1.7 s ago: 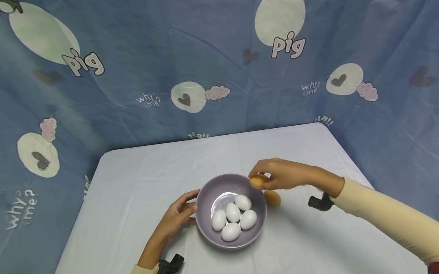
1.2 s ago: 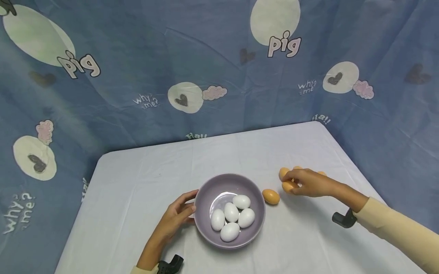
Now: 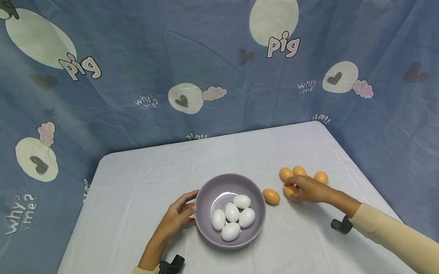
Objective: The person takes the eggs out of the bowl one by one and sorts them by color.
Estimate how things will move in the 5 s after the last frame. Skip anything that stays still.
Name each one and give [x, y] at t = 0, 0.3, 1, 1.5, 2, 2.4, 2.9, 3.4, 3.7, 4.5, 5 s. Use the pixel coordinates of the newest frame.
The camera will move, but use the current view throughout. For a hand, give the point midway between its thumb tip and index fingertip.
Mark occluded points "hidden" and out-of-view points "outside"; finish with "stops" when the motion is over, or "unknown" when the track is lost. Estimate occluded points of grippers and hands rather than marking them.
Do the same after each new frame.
white egg: [241, 202] [241, 202] [241, 202] [241, 202] [241, 201] [240, 202] [237, 203] [237, 200] [239, 191] [275, 178] [302, 182]
right hand: [280, 191] [282, 190] [255, 183] [233, 192] [231, 201] [231, 204] [230, 207] [229, 204] [231, 195] [264, 182] [289, 185]

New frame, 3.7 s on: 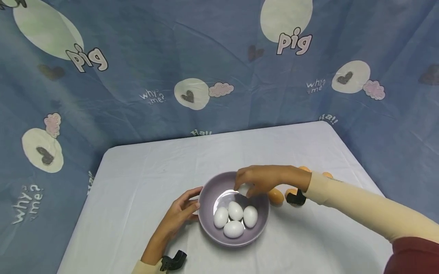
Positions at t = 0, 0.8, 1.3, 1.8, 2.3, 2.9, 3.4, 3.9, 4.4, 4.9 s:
white egg: [244, 190] [282, 178] [310, 183] [324, 200] [323, 215] stops
right hand: [236, 194] [270, 182] [295, 186] [307, 199] [305, 214] [306, 213] [295, 192] [244, 191] [219, 206] [209, 218]

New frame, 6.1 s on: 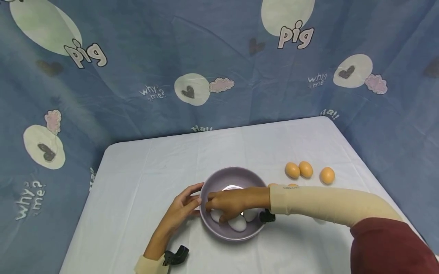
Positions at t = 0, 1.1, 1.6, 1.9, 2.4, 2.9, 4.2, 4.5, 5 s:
white egg: [217, 215] [287, 180] [325, 190] [334, 198] [336, 204] [334, 204] [340, 210] stops
white egg: [246, 198] [246, 198] [246, 198] [246, 198] [246, 198] [246, 198] [246, 198] [246, 198] [229, 198]
right hand: [210, 217] [278, 183] [315, 192] [323, 198] [323, 203] [320, 204] [238, 182] [228, 185] [219, 194]

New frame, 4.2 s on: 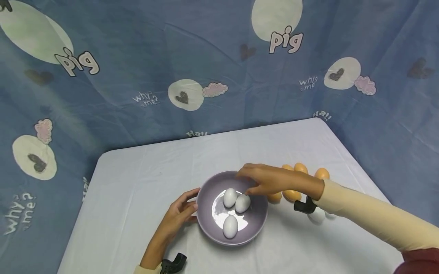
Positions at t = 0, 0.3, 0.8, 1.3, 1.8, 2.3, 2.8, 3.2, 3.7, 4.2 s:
white egg: [230, 198] [230, 198] [224, 200] [222, 204] [219, 204] [233, 185] [290, 172] [337, 183] [347, 199] [345, 202]
right hand: [234, 186] [223, 189] [215, 198] [214, 206] [211, 207] [224, 188] [279, 175] [322, 183] [331, 197] [329, 201]

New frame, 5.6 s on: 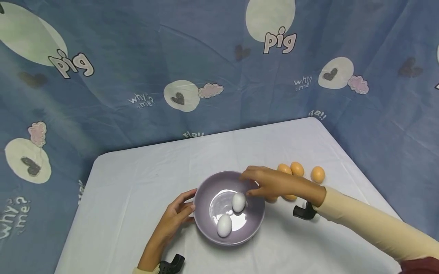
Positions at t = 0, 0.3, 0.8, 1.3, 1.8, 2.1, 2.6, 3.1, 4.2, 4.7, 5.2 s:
white egg: [239, 202] [239, 202] [235, 205] [230, 205] [229, 202] [241, 186] [294, 178] [302, 203] [295, 209] [299, 213] [299, 213]
right hand: [237, 188] [227, 195] [225, 204] [223, 207] [223, 204] [235, 189] [282, 182] [290, 205] [284, 211] [279, 203] [236, 198]

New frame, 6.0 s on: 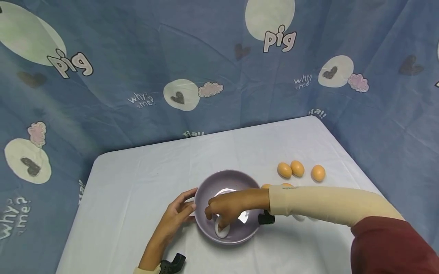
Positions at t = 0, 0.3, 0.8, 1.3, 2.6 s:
white egg: [222, 228] [222, 229] [220, 225] [243, 189] [283, 209]
right hand: [210, 225] [212, 230] [214, 228] [235, 193] [273, 209]

